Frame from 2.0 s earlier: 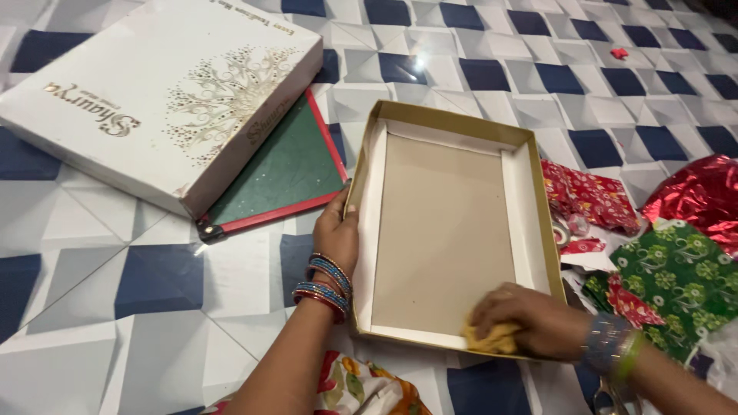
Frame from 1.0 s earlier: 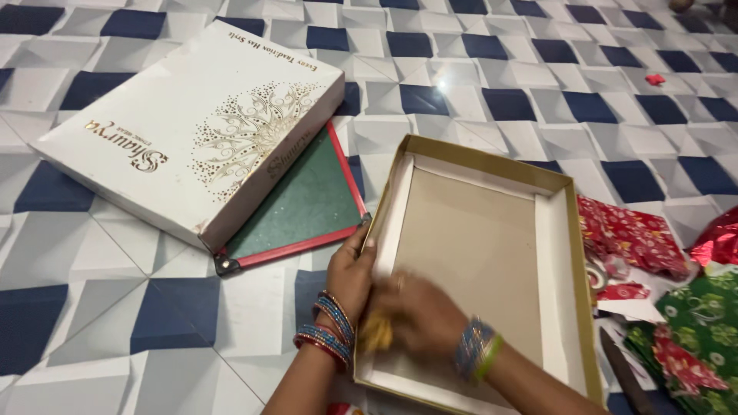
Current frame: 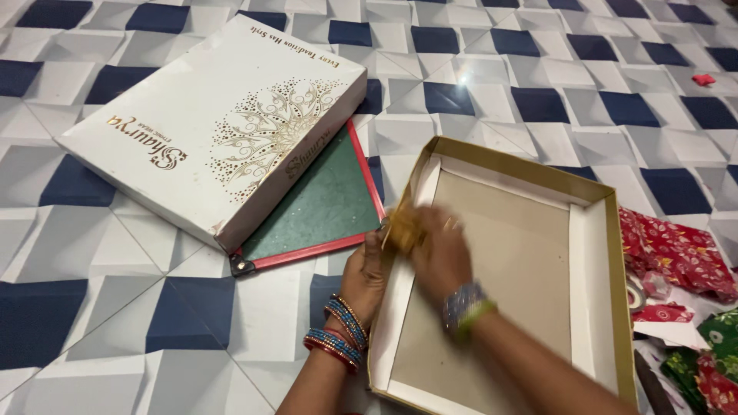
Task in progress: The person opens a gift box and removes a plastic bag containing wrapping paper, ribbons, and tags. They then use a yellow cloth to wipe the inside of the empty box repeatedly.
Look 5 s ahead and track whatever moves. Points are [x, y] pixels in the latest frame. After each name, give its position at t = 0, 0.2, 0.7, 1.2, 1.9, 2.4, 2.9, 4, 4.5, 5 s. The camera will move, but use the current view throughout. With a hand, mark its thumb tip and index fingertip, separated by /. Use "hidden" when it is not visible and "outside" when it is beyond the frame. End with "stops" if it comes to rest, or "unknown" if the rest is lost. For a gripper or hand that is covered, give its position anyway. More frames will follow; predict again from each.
open gold-edged cardboard box: [502, 277] [499, 278] [500, 279] [499, 279] [496, 294] [498, 284] [499, 270] [502, 270] [497, 282] [499, 281]
yellow cloth: [402, 228] [409, 204] [400, 244] [397, 276] [409, 380] [388, 346] [400, 314] [537, 169] [480, 168] [451, 161]
left hand: [373, 237]/[401, 231] [370, 235]/[396, 229] [371, 232]/[402, 234] [387, 243]/[394, 231] [400, 257]/[387, 257] [393, 254]/[397, 232] [382, 264]/[397, 217] [377, 265]/[396, 209] [374, 271]/[394, 215] [381, 269]/[403, 215]
right hand: [419, 242]/[414, 212] [412, 226]/[422, 189] [395, 269]/[411, 231] [395, 290]/[401, 261] [430, 383]/[412, 362] [401, 359]/[384, 340] [407, 316]/[394, 291] [521, 196]/[560, 174] [485, 203]/[492, 178] [452, 192]/[461, 157]

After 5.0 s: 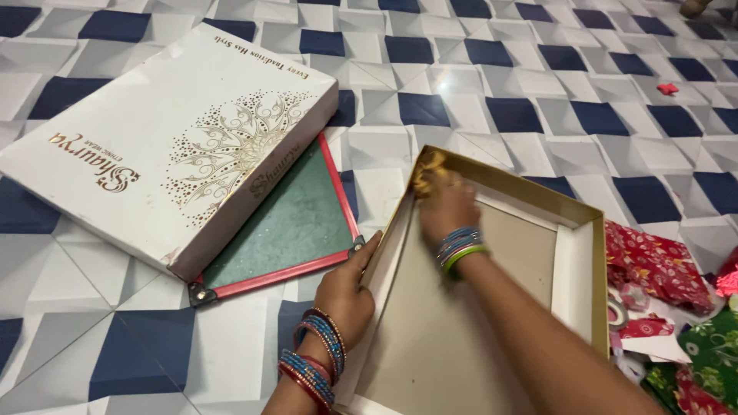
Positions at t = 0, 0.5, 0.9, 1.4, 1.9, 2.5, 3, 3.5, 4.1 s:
yellow cloth: [428, 173] [394, 279] [415, 221] [437, 182] [423, 207] [383, 272] [383, 291] [383, 297] [363, 342]
left hand: [355, 291]/[378, 232] [363, 284]/[381, 223] [359, 286]/[381, 224] [364, 289]/[380, 231] [363, 291]/[379, 234] [363, 274]/[379, 216] [364, 283]/[374, 229] [361, 284]/[373, 228] [368, 268]/[371, 254]
right hand: [429, 205]/[438, 169] [419, 303]/[401, 271] [424, 253]/[419, 216] [436, 210]/[447, 184] [433, 228]/[429, 201] [406, 281]/[389, 255] [397, 311]/[384, 280] [403, 328]/[393, 295] [386, 340]/[372, 308]

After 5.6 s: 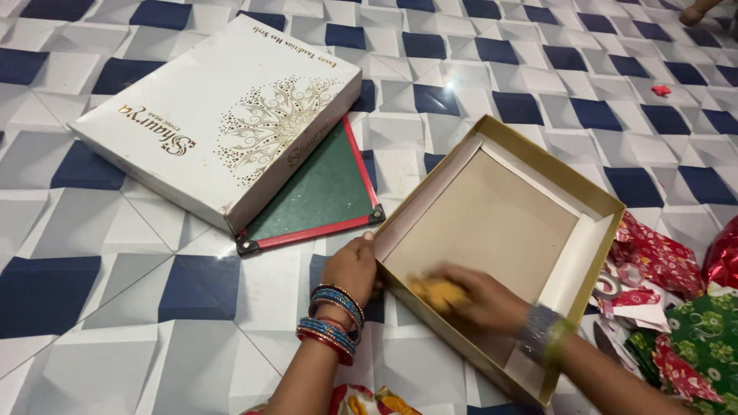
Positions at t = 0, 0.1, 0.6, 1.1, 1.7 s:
yellow cloth: [437, 293] [404, 254] [448, 302] [463, 335] [426, 328]
left hand: [371, 237]/[377, 250] [387, 232]/[373, 221] [377, 231]/[365, 222] [380, 239]/[371, 232] [385, 247]/[369, 220]
right hand: [446, 305]/[427, 281] [401, 272]/[392, 243] [446, 317]/[433, 291] [462, 345]/[440, 315] [430, 341]/[410, 319]

